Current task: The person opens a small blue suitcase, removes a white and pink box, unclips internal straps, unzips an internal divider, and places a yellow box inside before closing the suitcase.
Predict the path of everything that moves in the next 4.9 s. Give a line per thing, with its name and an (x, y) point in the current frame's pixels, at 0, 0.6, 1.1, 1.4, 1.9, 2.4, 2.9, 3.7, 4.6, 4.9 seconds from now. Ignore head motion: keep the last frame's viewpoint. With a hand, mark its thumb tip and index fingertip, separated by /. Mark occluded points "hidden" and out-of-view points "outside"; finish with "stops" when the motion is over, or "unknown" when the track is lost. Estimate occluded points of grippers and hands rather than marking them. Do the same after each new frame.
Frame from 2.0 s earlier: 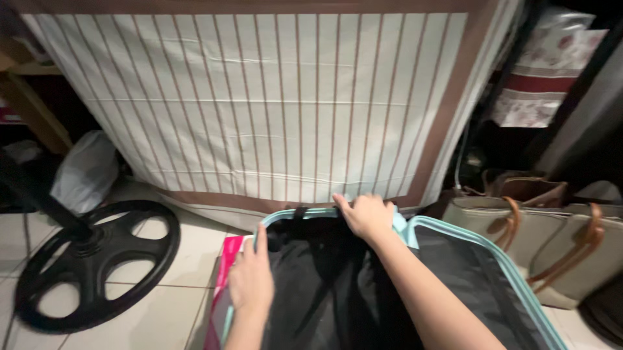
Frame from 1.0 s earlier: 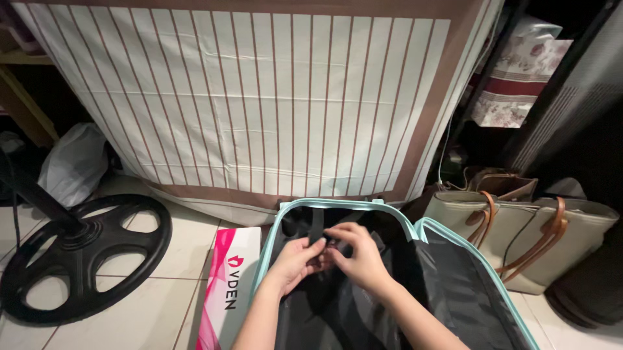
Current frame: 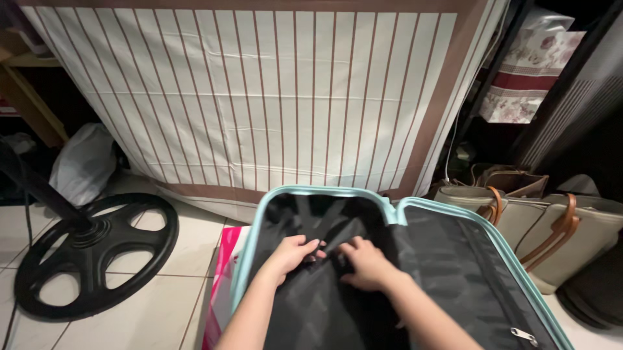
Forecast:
small light blue suitcase: (389, 277) (405, 278) stops
left hand: (316, 242)/(322, 246) (321, 244)/(327, 246) (321, 244)/(327, 245) (324, 244)/(330, 245) (325, 244)/(332, 247) (327, 237)/(332, 242) (318, 232)/(323, 235) (322, 235)/(325, 241) (328, 242)/(335, 248) (328, 244)/(335, 251)
right hand: (346, 281)/(339, 248) (350, 319)/(338, 314) outside (350, 320)/(344, 311) (332, 288)/(327, 293) (323, 263)/(320, 267) (324, 266)/(335, 261) (323, 271)/(333, 258) (329, 262)/(340, 251) (329, 263)/(342, 250)

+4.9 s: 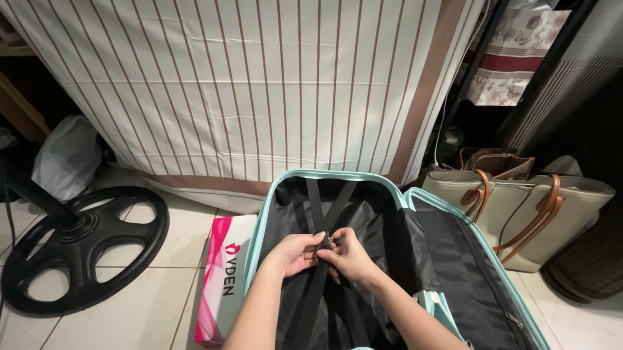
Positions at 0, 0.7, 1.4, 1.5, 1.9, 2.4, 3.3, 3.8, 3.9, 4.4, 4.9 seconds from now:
small light blue suitcase: (396, 265) (396, 265) (396, 265) (396, 265) (396, 265) (402, 263) (306, 265) (297, 265) (293, 265) (293, 266) (294, 259)
left hand: (320, 233)/(326, 240) (327, 238)/(332, 235) (320, 229)/(332, 235) (322, 230)/(333, 235) (328, 237)/(335, 243) (324, 236)/(331, 239) (227, 230)/(224, 243) (310, 235)/(297, 227) (393, 275)/(384, 260) (418, 313)/(401, 295) (386, 252)/(385, 238)
right hand: (321, 252)/(334, 239) (322, 254)/(333, 233) (324, 254)/(340, 221) (325, 253)/(342, 220) (325, 259)/(336, 230) (475, 233)/(486, 232) (436, 218)/(445, 227) (418, 219)/(423, 228) stops

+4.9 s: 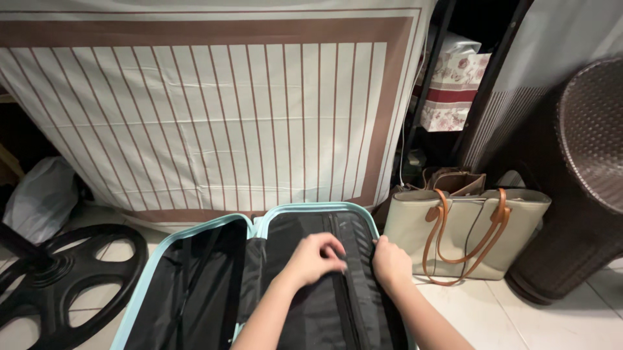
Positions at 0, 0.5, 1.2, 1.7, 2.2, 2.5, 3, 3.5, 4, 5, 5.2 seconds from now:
small light blue suitcase: (258, 284) (260, 270) (259, 273) (260, 278) (266, 280) (269, 282) (262, 290) (260, 290) (261, 290) (260, 289) (266, 281)
left hand: (344, 272)/(343, 258) (333, 209)/(325, 206) (331, 207)/(324, 200) (378, 337)/(383, 315) (352, 291)/(343, 253) (336, 275)/(340, 245) (320, 260)/(308, 232) (315, 260)/(307, 236) (315, 260)/(307, 236) (325, 265)/(308, 236) (338, 264)/(312, 239)
right hand: (377, 241)/(383, 248) (378, 246)/(384, 254) (379, 246)/(384, 256) (380, 235)/(384, 245) (383, 225)/(388, 230) (326, 259)/(328, 258) outside/(296, 330) (297, 344)/(305, 344) outside/(307, 343) (369, 329)/(368, 327) (361, 334)/(363, 332)

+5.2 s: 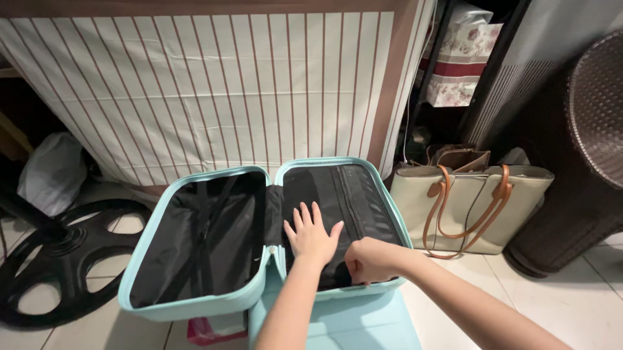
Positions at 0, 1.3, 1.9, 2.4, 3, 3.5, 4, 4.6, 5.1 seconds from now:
small light blue suitcase: (273, 236) (272, 239) (261, 244) (263, 240) (283, 240) (284, 238) (284, 246) stops
yellow-green Venalisa box: hidden hidden hidden hidden hidden hidden hidden (385, 231) (374, 249)
left hand: (339, 224)/(314, 203) (349, 230)/(314, 201) (356, 222)/(332, 197) (351, 200)/(325, 177) (377, 210)/(347, 186) (385, 216)/(357, 190) (377, 212)/(350, 187) (348, 191)/(343, 189) (300, 209)/(313, 210)
right hand: (360, 281)/(362, 280) (396, 225)/(392, 220) (381, 193)/(378, 189) (377, 181)/(372, 176) (383, 172)/(385, 166) (308, 182)/(299, 173) (383, 196)/(396, 199) (335, 174)/(331, 183) (371, 218)/(380, 234)

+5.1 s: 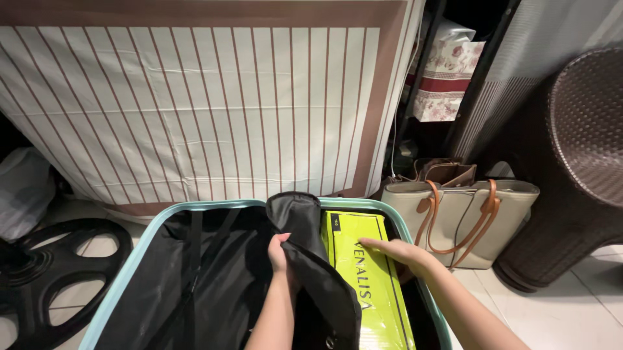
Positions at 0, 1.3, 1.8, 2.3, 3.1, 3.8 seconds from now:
small light blue suitcase: (273, 280) (260, 280) (238, 280) (241, 272) (243, 270) (264, 270)
yellow-green Venalisa box: (368, 282) (377, 251) (467, 220) (424, 284) (414, 269) (414, 269)
left hand: (287, 234)/(301, 235) (290, 243)/(300, 245) (323, 261)/(316, 233) (326, 258)/(318, 231) (325, 255)/(317, 229) (377, 260)/(355, 231)
right hand: (364, 244)/(373, 260) (383, 224)/(371, 221) (473, 204)/(456, 208) (434, 288)/(422, 296) (408, 241)/(413, 234) (303, 217)/(299, 211)

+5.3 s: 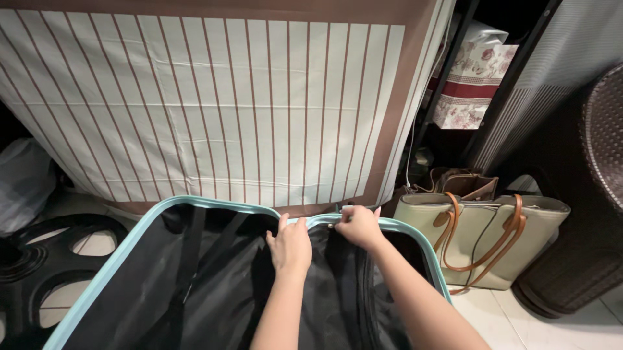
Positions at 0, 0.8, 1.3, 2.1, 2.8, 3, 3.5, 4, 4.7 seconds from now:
small light blue suitcase: (268, 285) (273, 288) (275, 286) (265, 283) (257, 276) (254, 274) (255, 277) (261, 284) (250, 288)
left hand: (308, 227)/(305, 222) (305, 240)/(315, 215) (341, 263)/(344, 229) (340, 260)/(343, 232) (369, 247)/(373, 221) (369, 243)/(374, 220) (376, 252)/(380, 228) (384, 291)/(391, 260) (408, 296)/(390, 273)
right hand: (338, 227)/(345, 227) (396, 231)/(416, 228) (405, 236)/(409, 232) (417, 258)/(427, 243) (382, 238)/(385, 231) (385, 245)/(388, 243) (400, 300)/(400, 298) (401, 294)/(401, 284) (387, 272)/(381, 272)

